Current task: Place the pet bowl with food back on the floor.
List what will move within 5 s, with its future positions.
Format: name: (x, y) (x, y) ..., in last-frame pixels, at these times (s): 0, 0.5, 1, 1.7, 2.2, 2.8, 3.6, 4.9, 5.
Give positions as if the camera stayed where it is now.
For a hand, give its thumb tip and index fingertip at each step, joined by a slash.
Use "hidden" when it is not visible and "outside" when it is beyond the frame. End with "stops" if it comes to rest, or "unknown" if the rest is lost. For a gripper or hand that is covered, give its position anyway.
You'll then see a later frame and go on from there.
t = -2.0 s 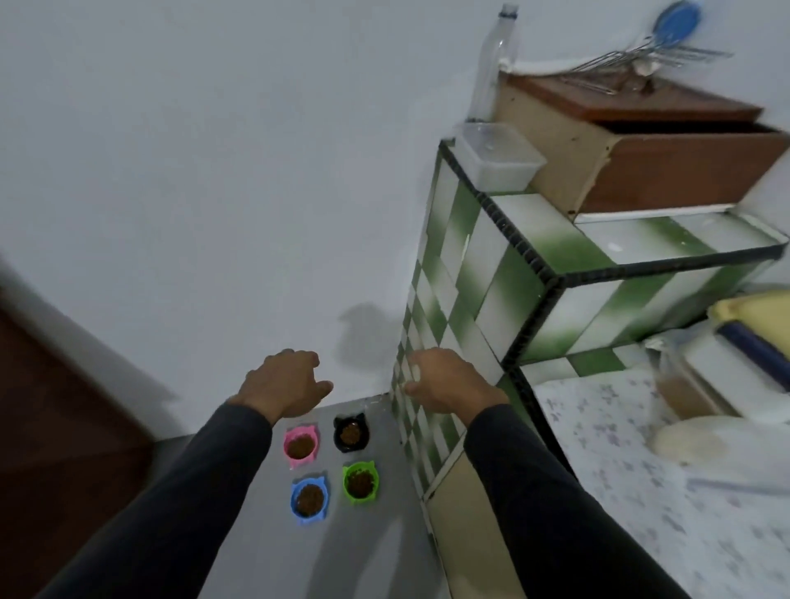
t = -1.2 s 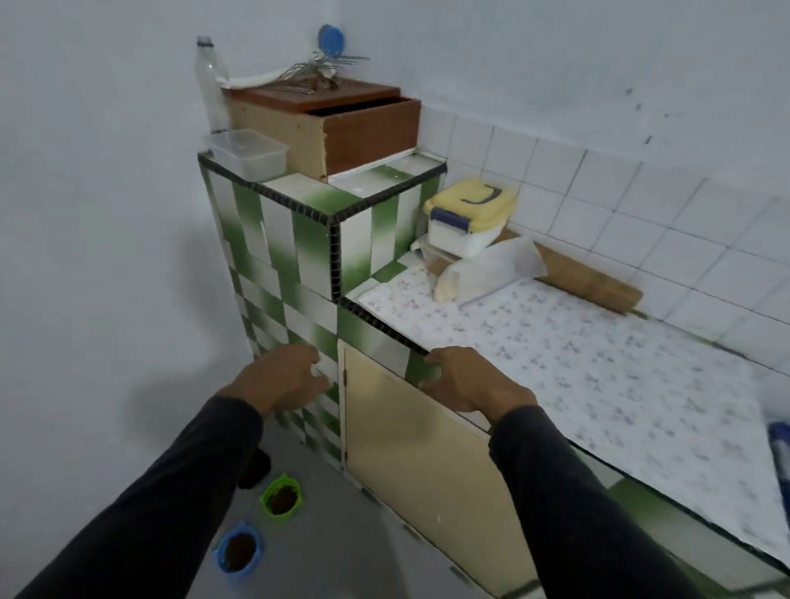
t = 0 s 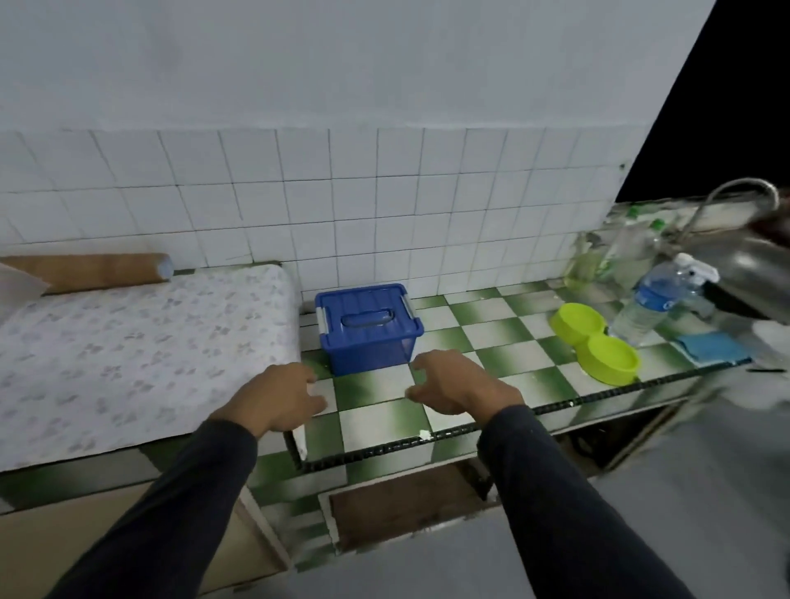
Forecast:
lime green double pet bowl: (594, 342) (594, 342) (594, 342) (594, 342) (594, 342) (593, 338) (592, 340) (615, 310) (615, 306)
left hand: (329, 397)/(315, 372) (485, 374)/(473, 354) (555, 352)/(546, 340) (585, 325)/(573, 315) (575, 309)/(565, 301) (561, 303)/(558, 299) (564, 306)/(566, 308) (564, 279)/(576, 278) (562, 277)/(573, 275)
right hand: (406, 388)/(412, 364) (552, 398)/(559, 383) (626, 384)/(631, 383) (652, 355)/(666, 351) (636, 347)/(652, 356) (629, 355)/(636, 370) (636, 361)/(630, 372) (675, 315)/(669, 317) (675, 309)/(672, 311)

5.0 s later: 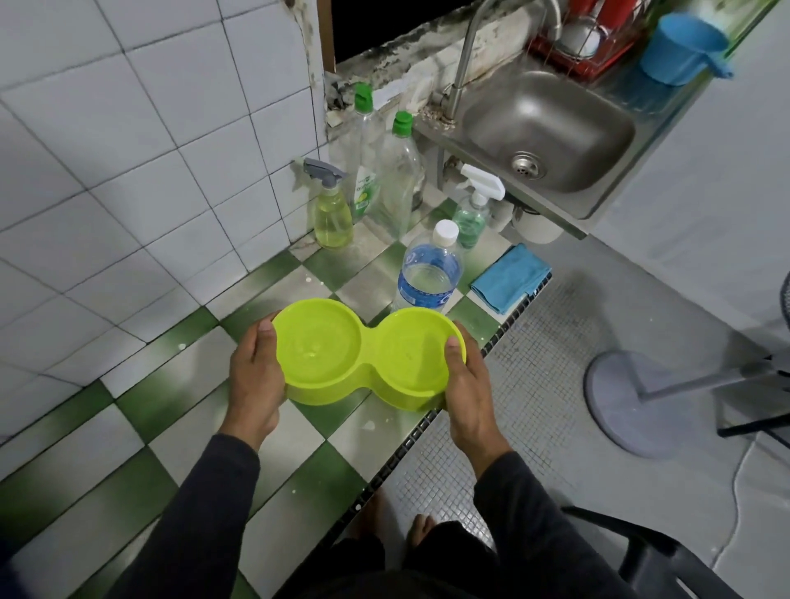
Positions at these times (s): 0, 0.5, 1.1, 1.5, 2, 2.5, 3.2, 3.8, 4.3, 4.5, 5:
lime green double pet bowl: (369, 351) (331, 355) (245, 423) (109, 574) outside hidden hidden hidden hidden hidden hidden
left hand: (265, 322)/(284, 309) (196, 384)/(212, 359) (63, 547)/(69, 514) outside unknown
right hand: (454, 334)/(453, 320) (423, 300)/(409, 286) (335, 309)/(318, 305) (206, 396)/(176, 399) outside unknown

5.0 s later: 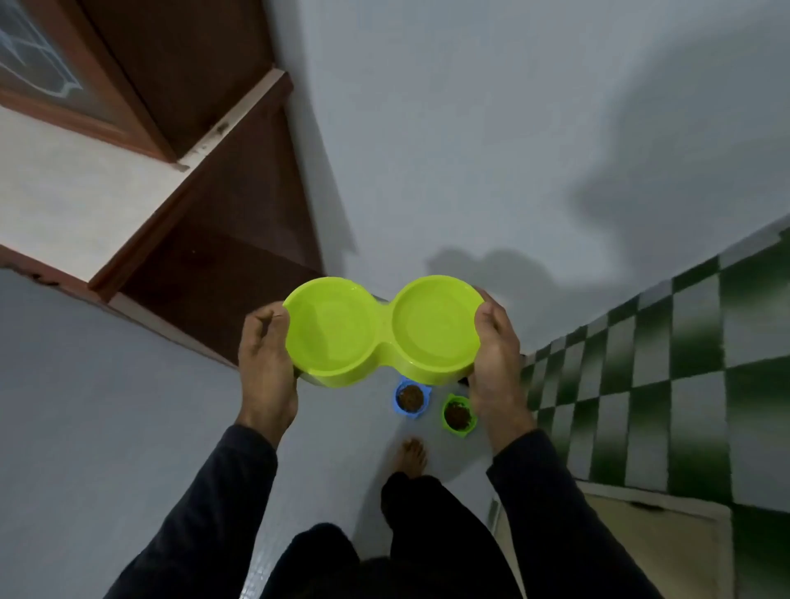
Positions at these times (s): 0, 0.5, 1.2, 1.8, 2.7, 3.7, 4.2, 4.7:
lime green double pet bowl: (384, 327) (377, 282) (360, 321) (361, 338) (358, 349) stops
left hand: (283, 311)/(291, 309) (302, 290)/(308, 276) (318, 332)/(322, 324) (327, 350)/(328, 345) (335, 368)/(331, 362) (341, 377)/(336, 372) (344, 373)/(331, 366) (356, 366)/(346, 362)
right hand: (483, 305)/(471, 291) (438, 259)/(430, 252) (393, 300)/(389, 297) (386, 315)/(383, 315) (381, 330)/(380, 325) (378, 331)/(376, 322) (380, 345)/(384, 335) (395, 356)/(398, 354)

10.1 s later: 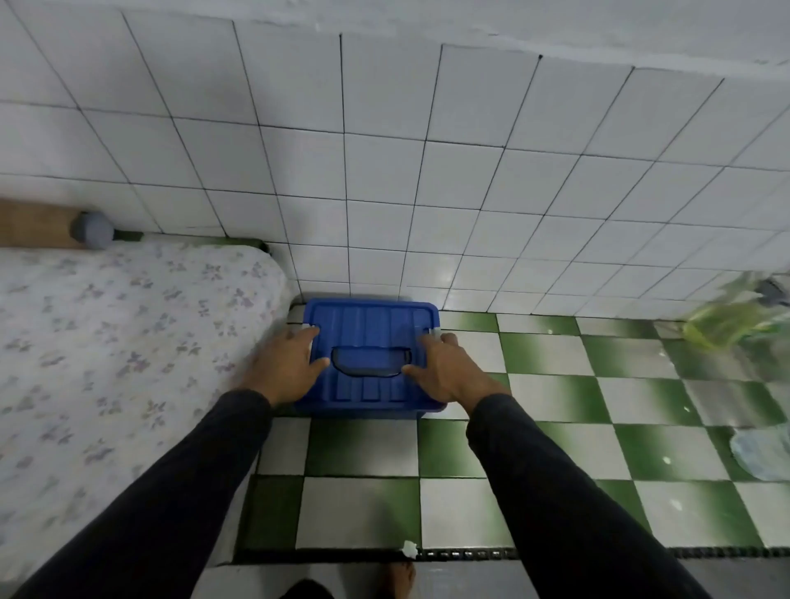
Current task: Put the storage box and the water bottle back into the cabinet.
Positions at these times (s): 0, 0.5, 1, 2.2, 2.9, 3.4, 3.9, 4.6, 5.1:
blue storage box with handle: (369, 357) (369, 356) (370, 356) (375, 375) (401, 518) outside outside outside outside
left hand: (327, 357)/(315, 324) (337, 345)/(320, 316) (337, 342)/(319, 310) (339, 361)/(317, 321) (356, 502)/(322, 447) outside outside outside (347, 597)/(333, 565)
right hand: (405, 367)/(421, 340) (398, 349)/(418, 315) (397, 347)/(416, 309) (409, 368)/(436, 329) (446, 507)/(471, 447) outside/(487, 592) outside outside (391, 596)/(406, 561)

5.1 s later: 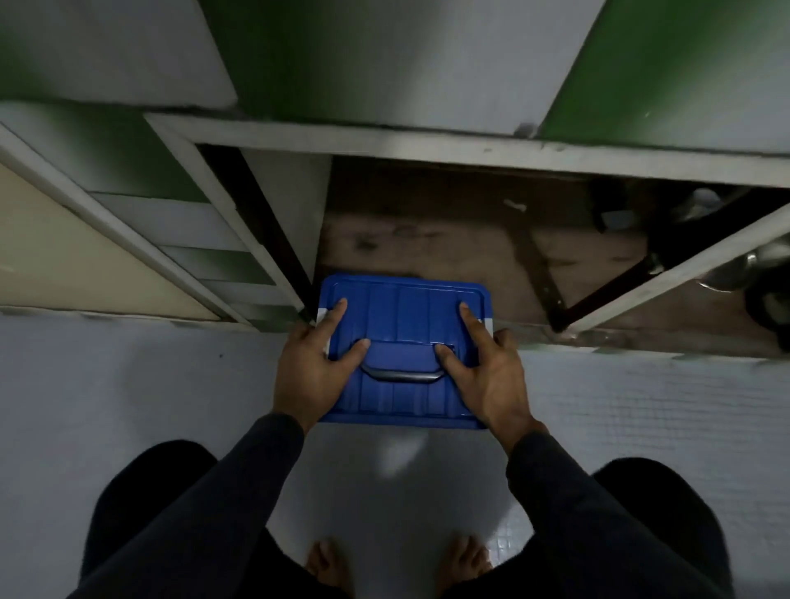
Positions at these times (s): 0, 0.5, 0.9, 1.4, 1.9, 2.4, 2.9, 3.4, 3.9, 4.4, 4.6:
blue storage box with handle: (404, 352) (403, 325) (407, 292) (406, 263) (404, 250) (404, 249) (417, 238) stops
left hand: (365, 341)/(342, 297) (373, 311)/(349, 274) (378, 283)/(356, 250) (377, 254)/(356, 228) (376, 240)/(357, 217) (373, 242)/(354, 220) (375, 306)/(363, 281) (389, 408)/(372, 378) outside/(398, 446) unknown
right hand: (440, 344)/(468, 299) (435, 320)/(465, 283) (434, 288)/(461, 256) (428, 256)/(453, 229) (428, 242)/(452, 217) (429, 245)/(454, 220) (439, 306)/(455, 276) (511, 434)/(513, 403) outside/(785, 517) unknown

